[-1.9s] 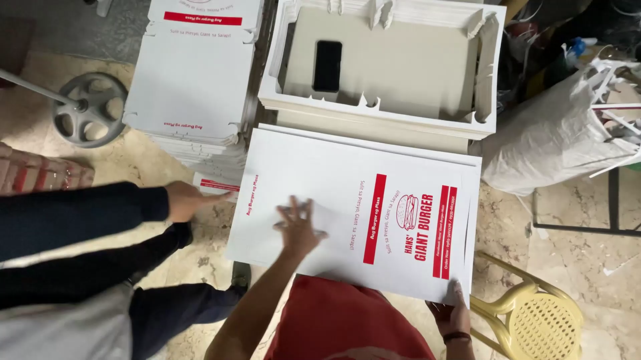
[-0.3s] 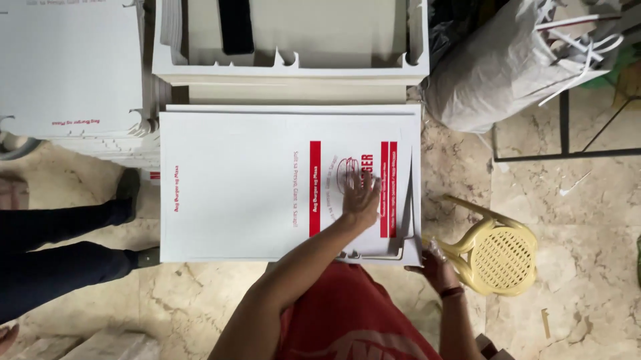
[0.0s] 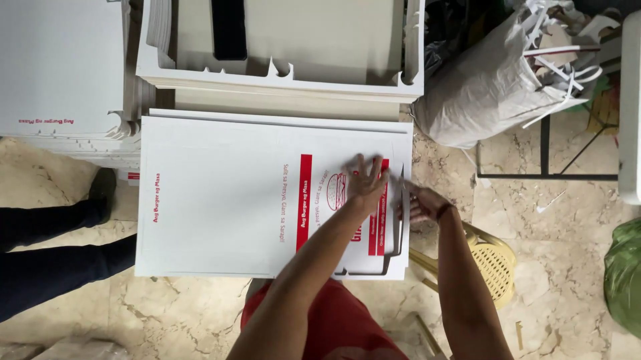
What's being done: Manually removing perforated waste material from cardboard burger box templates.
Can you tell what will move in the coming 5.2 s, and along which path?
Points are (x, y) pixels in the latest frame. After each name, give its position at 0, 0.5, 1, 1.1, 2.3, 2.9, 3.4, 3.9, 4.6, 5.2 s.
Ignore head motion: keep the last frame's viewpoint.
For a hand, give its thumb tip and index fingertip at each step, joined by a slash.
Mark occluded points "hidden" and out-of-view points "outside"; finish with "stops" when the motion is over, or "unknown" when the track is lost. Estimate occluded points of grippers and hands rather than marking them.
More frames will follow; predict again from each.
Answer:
white printed burger box template sheets: (273, 197) (271, 187) (274, 194) (275, 196) (274, 198) (268, 210) (281, 202) (288, 193) (275, 192) (280, 200)
left hand: (367, 202)/(386, 172) (369, 199)/(387, 170) (365, 206)/(386, 170) (362, 205)/(380, 168) (323, 211)/(347, 185) (269, 271)/(306, 257) (317, 263)/(320, 230) (312, 241)/(320, 231) (280, 256)/(311, 257) (280, 266)/(309, 261)
right hand: (404, 182)/(398, 204) (390, 161)/(394, 184) (394, 118)/(398, 138) (382, 126)/(398, 133) (384, 256)/(413, 240) (307, 261)/(291, 270) unknown

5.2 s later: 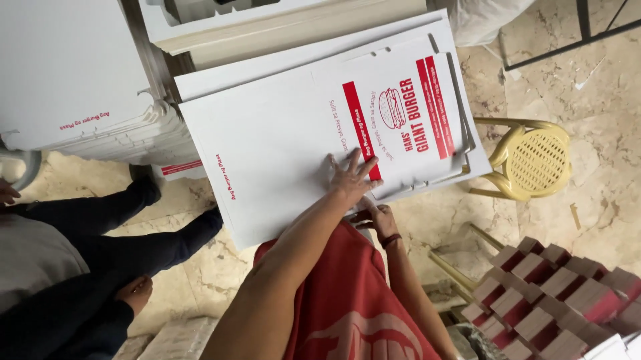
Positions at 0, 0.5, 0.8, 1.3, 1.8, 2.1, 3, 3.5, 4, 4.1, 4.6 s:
white perforated cardboard waste border: (335, 132) (326, 137) (329, 135) (325, 141) (329, 134) (331, 128) (333, 129) (336, 128) (337, 131) (337, 134) (334, 138)
left hand: (352, 191)/(377, 180) (357, 183)/(376, 176) (360, 188)/(378, 161) (360, 193)/(383, 150) (346, 183)/(365, 164) (345, 179)/(369, 159) (342, 175)/(367, 162) (343, 176)/(367, 161) (262, 208)/(287, 179) (250, 214)/(275, 184) (235, 210)/(273, 187)
right hand: (361, 195)/(357, 211) (367, 190)/(357, 204) (368, 188)/(362, 190) (366, 188)/(366, 209) (352, 193)/(356, 215) (351, 182)/(348, 208) (355, 191)/(351, 208) (356, 192)/(357, 207) (298, 223)/(296, 225) (265, 235)/(272, 226) (246, 234)/(250, 235)

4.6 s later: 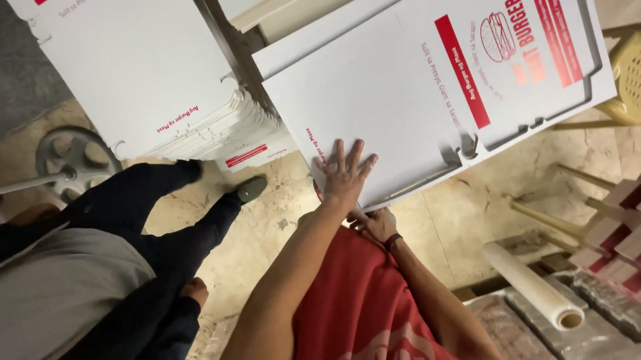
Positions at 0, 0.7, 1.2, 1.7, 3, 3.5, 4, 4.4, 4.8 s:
white printed burger box template sheets: (431, 85) (429, 90) (430, 84) (431, 86) (450, 132) (631, 104) (498, 52) (433, 103) (437, 97)
white perforated cardboard waste border: (433, 88) (430, 92) (432, 88) (433, 90) (452, 135) (634, 107) (498, 52) (433, 103) (437, 97)
left hand: (340, 186)/(373, 155) (330, 175)/(364, 144) (332, 185)/(363, 146) (327, 164)/(347, 109) (422, 77)/(405, 75) (545, 108)/(547, 83) (351, 131)/(362, 105) (403, 195)/(384, 179) (373, 180)/(376, 175)
right hand: (351, 209)/(351, 210) (344, 201)/(337, 214) (341, 207)/(334, 216) (340, 204)/(335, 225) (443, 213)/(439, 208) (580, 194)/(578, 189) outside outside outside

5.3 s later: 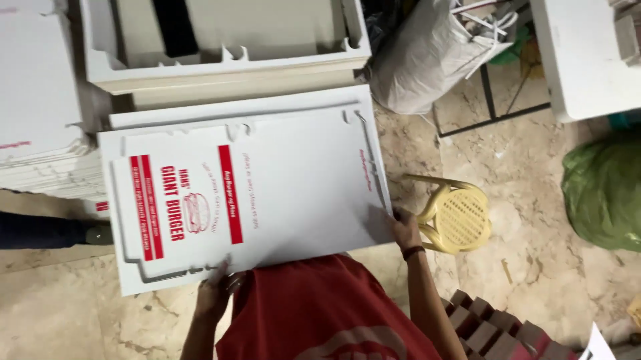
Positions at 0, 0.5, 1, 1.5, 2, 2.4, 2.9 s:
left hand: (235, 280)/(229, 260) (334, 234)/(329, 212) (363, 218)/(366, 183) (361, 222)/(369, 189) (364, 221)/(370, 187) (348, 218)/(359, 190) (353, 226)/(365, 188)
right hand: (380, 213)/(385, 219) (378, 204)/(383, 205) (374, 211)/(384, 219) (374, 221)/(380, 222) (374, 215)/(379, 228) (378, 226)/(366, 228) (370, 221)/(362, 234)

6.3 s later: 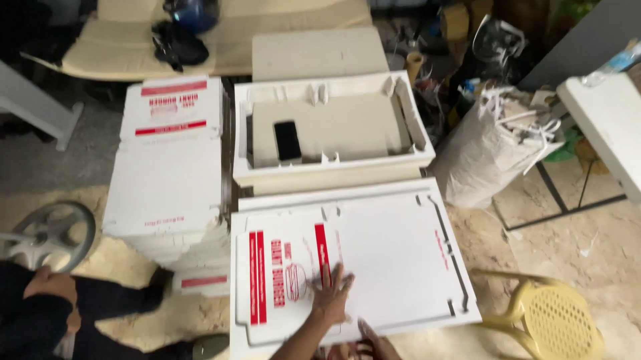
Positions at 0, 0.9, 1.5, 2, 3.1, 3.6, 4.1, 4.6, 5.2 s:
white printed burger box template sheets: (346, 266) (339, 258) (340, 254) (337, 253) (336, 250) (342, 256) stops
white perforated cardboard waste border: (348, 268) (341, 260) (341, 256) (339, 255) (338, 254) (337, 262) (337, 257) (338, 260) (339, 264)
left hand: (350, 323)/(352, 274) (345, 314)/(354, 280) (342, 312)/(357, 276) (338, 305)/(356, 279) (334, 308)/(357, 309) (319, 296)/(324, 289) (243, 300)/(222, 300) (243, 309)/(233, 317) (239, 316)/(227, 316)
right hand: (361, 320)/(351, 339) (363, 320)/(354, 328) (352, 322)/(347, 346) (361, 319)/(346, 333) (348, 324)/(342, 339) (351, 341)/(348, 354) (461, 263)/(474, 265) (444, 242)/(452, 253) (446, 244)/(461, 248)

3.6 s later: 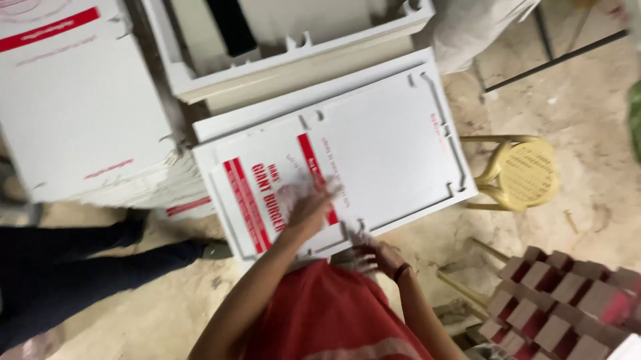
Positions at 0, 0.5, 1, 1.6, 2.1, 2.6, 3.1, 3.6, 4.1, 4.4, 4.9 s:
white perforated cardboard waste border: (335, 172) (338, 169) (337, 170) (338, 174) (353, 163) (362, 143) outside outside outside outside outside
left hand: (322, 208)/(325, 199) (245, 232)/(222, 233) (247, 238)/(239, 245) (245, 244)/(232, 245) (214, 238)/(209, 245) (205, 209)/(205, 222) (121, 23)/(106, 9) (172, 40)/(163, 52) (227, 83)/(189, 22) (204, 87)/(220, 74) (227, 96)/(196, 51)
right hand: (360, 239)/(357, 249) (465, 146)/(476, 144) (444, 125)/(451, 135) (446, 126)/(459, 127) (475, 98)/(479, 104) (498, 74)/(502, 86) outside outside (408, 14)/(426, 5) (387, 40)/(386, 37) (401, 45)/(404, 17)

